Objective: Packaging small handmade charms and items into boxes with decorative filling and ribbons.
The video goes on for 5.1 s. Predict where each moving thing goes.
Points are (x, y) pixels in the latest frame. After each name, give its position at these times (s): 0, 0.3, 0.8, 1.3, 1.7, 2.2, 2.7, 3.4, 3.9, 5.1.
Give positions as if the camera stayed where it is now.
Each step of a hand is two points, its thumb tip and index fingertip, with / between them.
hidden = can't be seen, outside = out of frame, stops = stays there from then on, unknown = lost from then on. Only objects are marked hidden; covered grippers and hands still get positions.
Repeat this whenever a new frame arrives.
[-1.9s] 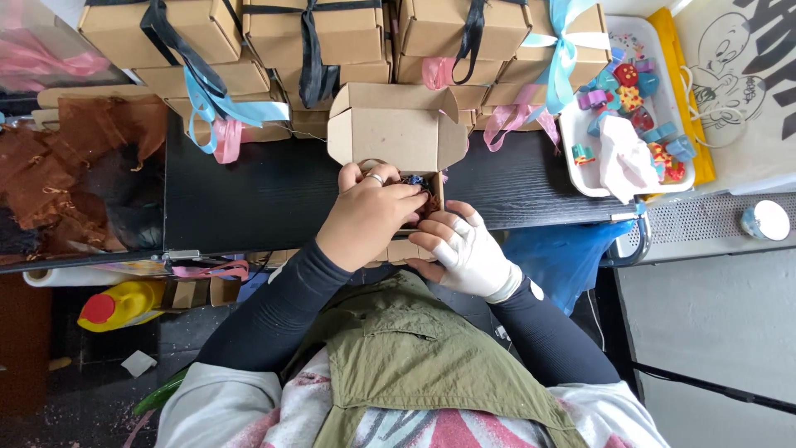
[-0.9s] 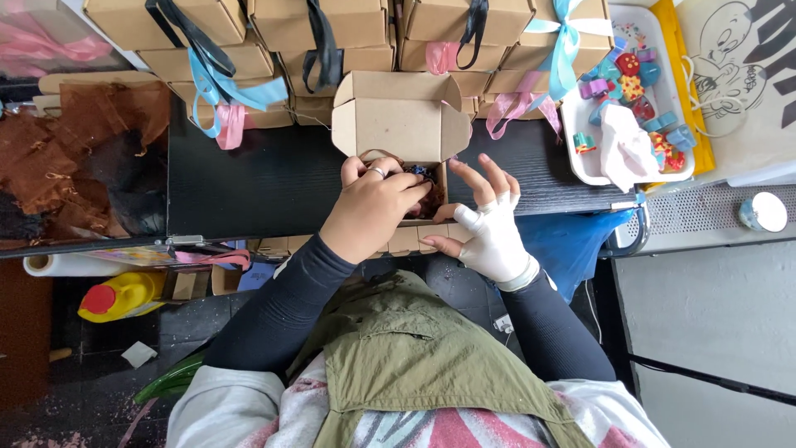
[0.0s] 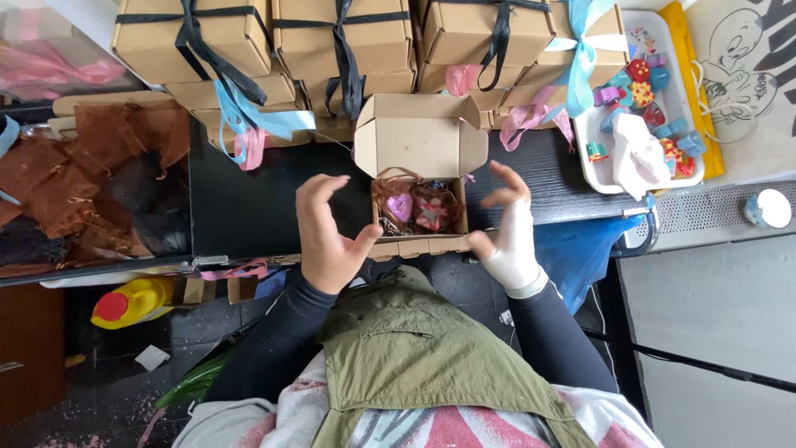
small cardboard box: (419, 177) (418, 178) (425, 212) (415, 231) (411, 236) (403, 249) (407, 258) (400, 264) (397, 214) (385, 175)
left hand: (385, 223)/(346, 183) (412, 248)/(354, 168) (407, 276)/(347, 186) (389, 269)/(360, 193) (384, 265)/(366, 195) (379, 260)/(366, 214) (396, 290)/(377, 241) (376, 278)/(359, 218) (368, 247)/(381, 240) (195, 272)/(187, 281)
right hand: (462, 234)/(487, 197) (482, 189)/(498, 155) (489, 222)/(470, 174) (474, 283)/(467, 197) (427, 301)/(458, 196) (428, 299)/(442, 237) (462, 277)/(447, 231) (433, 286)/(440, 232) (433, 251)/(407, 241) (384, 231)/(386, 195)

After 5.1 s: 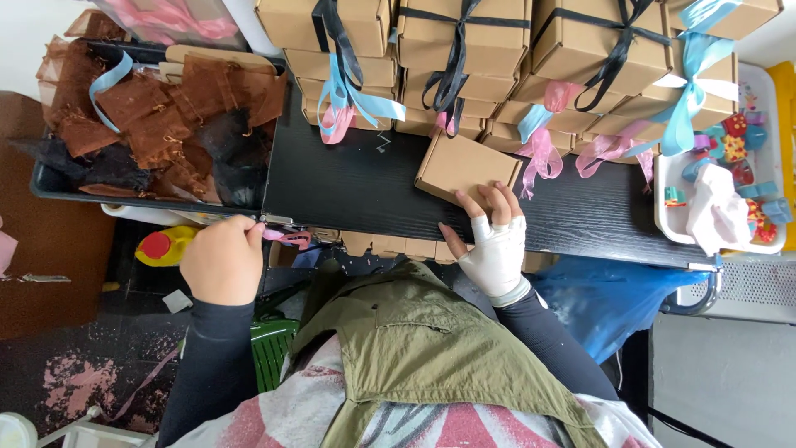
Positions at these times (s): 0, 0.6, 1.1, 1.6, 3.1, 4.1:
small cardboard box: (466, 172) (471, 174) (471, 174) (471, 174) (471, 174) (479, 205)
black ribbon: hidden (433, 258) (474, 247) (509, 226) (468, 231) hidden
left hand: (262, 224)/(252, 231) (434, 265)/(419, 264) (421, 251)/(420, 230) (383, 214)/(392, 200) (377, 243)/(392, 234) (429, 219)/(434, 182)
right hand: (446, 227)/(460, 192) (441, 302)/(433, 263) (544, 254)/(540, 251) (596, 249)/(601, 240) (551, 257)/(580, 226) (462, 250)/(528, 213)

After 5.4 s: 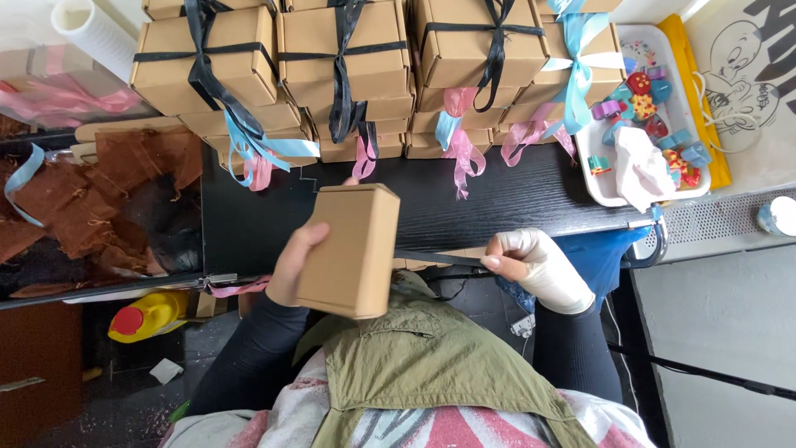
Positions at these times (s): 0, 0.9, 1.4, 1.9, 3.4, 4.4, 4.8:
small cardboard box: (350, 250) (397, 232) (397, 232) (397, 232) hidden (413, 243) (421, 228)
black ribbon: (435, 258) (428, 240) (473, 224) (498, 223) (465, 215) (416, 228) (425, 225)
left hand: (320, 221)/(352, 186) (421, 254)/(391, 155) (435, 279)/(443, 198) (432, 289)/(449, 217) (432, 227)/(437, 187) (408, 230)/(393, 175) (407, 232)/(402, 206)
right hand: (484, 261)/(497, 273) (437, 256)/(448, 196) (522, 198)/(493, 189) (555, 193)/(533, 187) (385, 288)/(384, 272) (447, 189)/(444, 174) (463, 230)/(474, 223)

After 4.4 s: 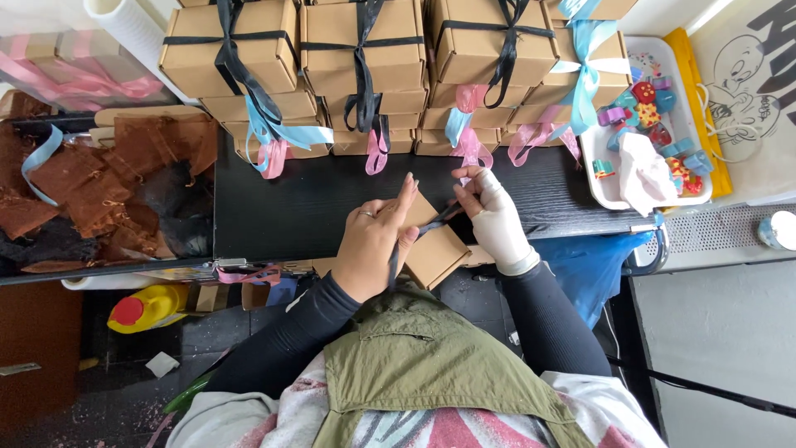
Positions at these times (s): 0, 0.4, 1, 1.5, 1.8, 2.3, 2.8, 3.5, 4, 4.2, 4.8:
small cardboard box: (423, 243) (431, 228) (436, 231) (463, 235) (472, 230) (488, 199) (420, 235) (415, 225) stops
black ribbon: (425, 228) (434, 225) (432, 234) (467, 239) (464, 228) (485, 197) (420, 248) (412, 223) (447, 220) (463, 226) (409, 219)
left hand: (418, 230)/(405, 175) (416, 232)/(412, 206) (412, 224)/(414, 200) (375, 231)/(385, 213) (392, 271)/(395, 273) (436, 273)/(446, 269) (387, 257)/(381, 213) (388, 222)/(365, 182) (433, 259)/(417, 230) (460, 278)/(450, 238) (268, 171)/(271, 157)
right hand: (456, 190)/(455, 176) (472, 232)/(483, 225) (466, 251)/(465, 262) (510, 239)/(501, 249) (519, 234)/(489, 228) (511, 226)/(481, 221) (457, 249)/(470, 259) (458, 195)/(447, 210) (469, 192)/(451, 209) (472, 195)/(456, 214) (476, 191)/(465, 216)

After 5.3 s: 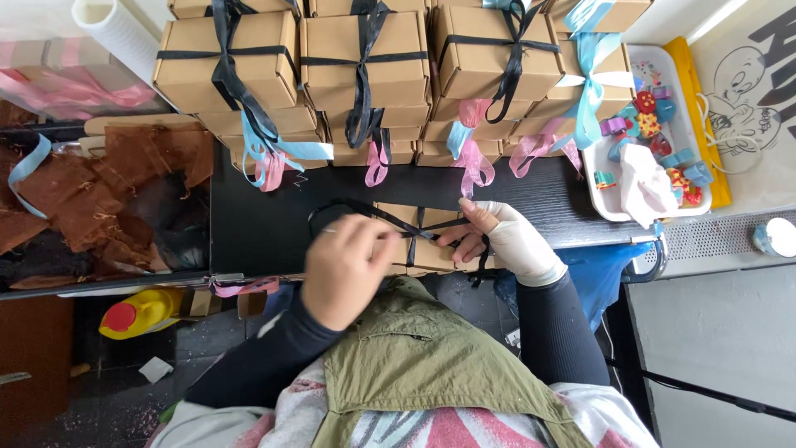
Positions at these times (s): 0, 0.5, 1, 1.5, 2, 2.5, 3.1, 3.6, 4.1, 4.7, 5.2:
small cardboard box: (417, 236) (421, 233) (424, 238) (423, 233) (420, 235) (420, 228) (416, 221) (415, 222) (418, 221) (424, 231) (399, 224)
black ribbon: (415, 230) (425, 231) (431, 239) (429, 223) (428, 226) (428, 216) (424, 223) (423, 215) (428, 220) (439, 234) (407, 224)
left hand: (381, 228)/(376, 229) (417, 236)/(414, 227) (421, 243)/(425, 188) (417, 221)/(421, 186) (418, 219)/(423, 181) (420, 218)/(423, 182) (411, 207)/(413, 173) (410, 207)/(414, 172) (410, 204)/(414, 171) (435, 222)/(435, 178) (401, 224)/(379, 181)
right hand: (467, 201)/(458, 225) (462, 221)/(441, 232) (458, 166)/(468, 171) (427, 254)/(431, 229) (429, 243)/(435, 237) (419, 247)/(429, 223) (595, 364)/(588, 349) (439, 271)/(408, 256) (497, 288)/(495, 285) (462, 249)/(451, 207) (471, 268)/(445, 234)

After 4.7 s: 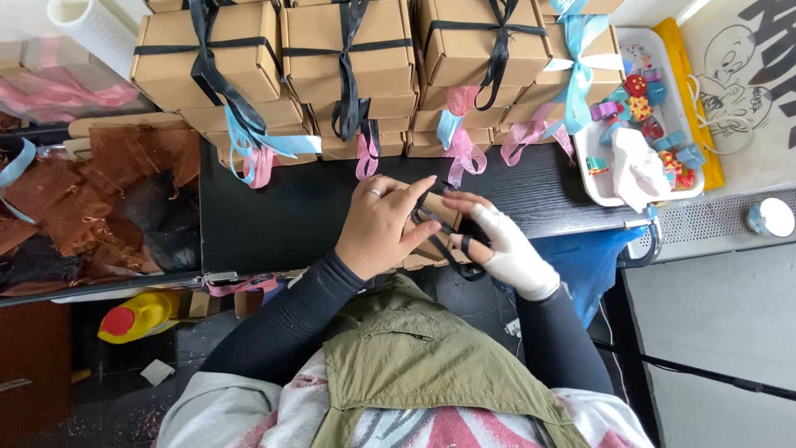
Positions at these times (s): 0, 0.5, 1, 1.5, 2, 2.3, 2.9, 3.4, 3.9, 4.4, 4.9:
small cardboard box: (420, 229) (395, 223) (394, 225) (393, 231) (397, 231) (396, 233) (411, 242) stops
black ribbon: (435, 231) (403, 223) (401, 225) (390, 226) (392, 225) (392, 229) (401, 217) (407, 221) (420, 226) (409, 223) (418, 237)
left hand: (430, 219)/(429, 176) (396, 223)/(372, 181) (390, 238)/(355, 246) (362, 230)/(344, 242) (353, 255)/(344, 260) (360, 287)/(374, 274) (400, 229)/(408, 213) (403, 221)/(391, 214) (407, 232)/(407, 186) (407, 222)/(414, 173) (414, 228)/(422, 227)
right hand: (459, 246)/(446, 204) (469, 264)/(441, 232) (422, 235)/(422, 208) (423, 223)/(424, 204) (435, 240)/(401, 218) (436, 241)/(400, 219) (437, 229)/(407, 223) (432, 200)/(443, 184) (456, 181)/(449, 199) (408, 263)/(418, 260) (435, 233)/(442, 231)

